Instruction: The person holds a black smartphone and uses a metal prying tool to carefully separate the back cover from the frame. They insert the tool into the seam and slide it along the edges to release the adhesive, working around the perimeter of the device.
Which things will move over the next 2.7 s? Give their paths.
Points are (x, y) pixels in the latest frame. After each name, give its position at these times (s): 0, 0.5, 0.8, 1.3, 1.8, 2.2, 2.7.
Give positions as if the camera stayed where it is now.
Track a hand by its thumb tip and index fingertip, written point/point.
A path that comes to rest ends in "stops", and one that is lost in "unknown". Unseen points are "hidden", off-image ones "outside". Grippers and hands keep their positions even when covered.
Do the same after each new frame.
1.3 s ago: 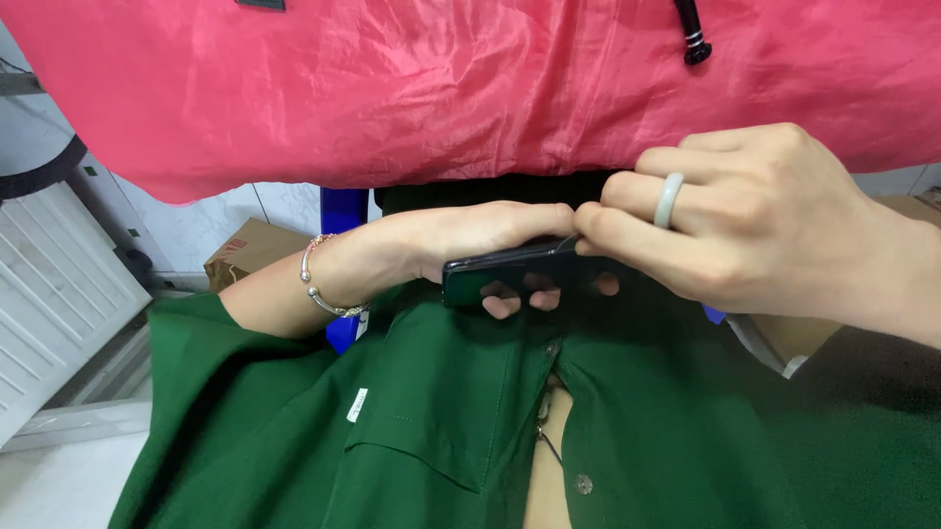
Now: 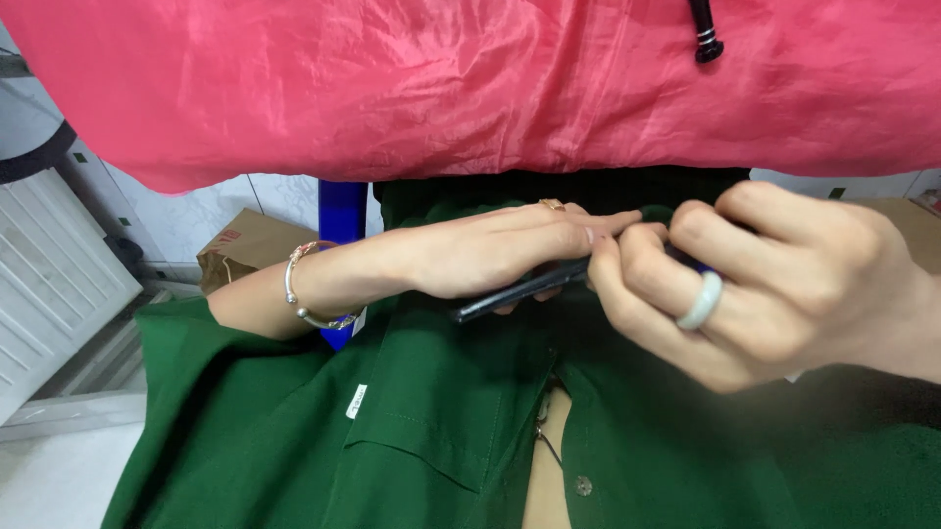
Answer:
black smartphone: (566, 275) (585, 299) (588, 300) (585, 282) (580, 286) (580, 283) (588, 300)
left hand: (596, 226)/(637, 234) (593, 265)/(650, 202) (595, 276)/(650, 204) (575, 316)/(649, 211) (582, 281)/(640, 301) (584, 269)/(640, 305) (589, 270)/(620, 334)
right hand: (605, 270)/(604, 244) (612, 319)/(618, 281) (616, 328)/(618, 290) (635, 317)/(615, 264) (654, 227)/(648, 232) (669, 234)/(665, 225) (672, 248)/(712, 259)

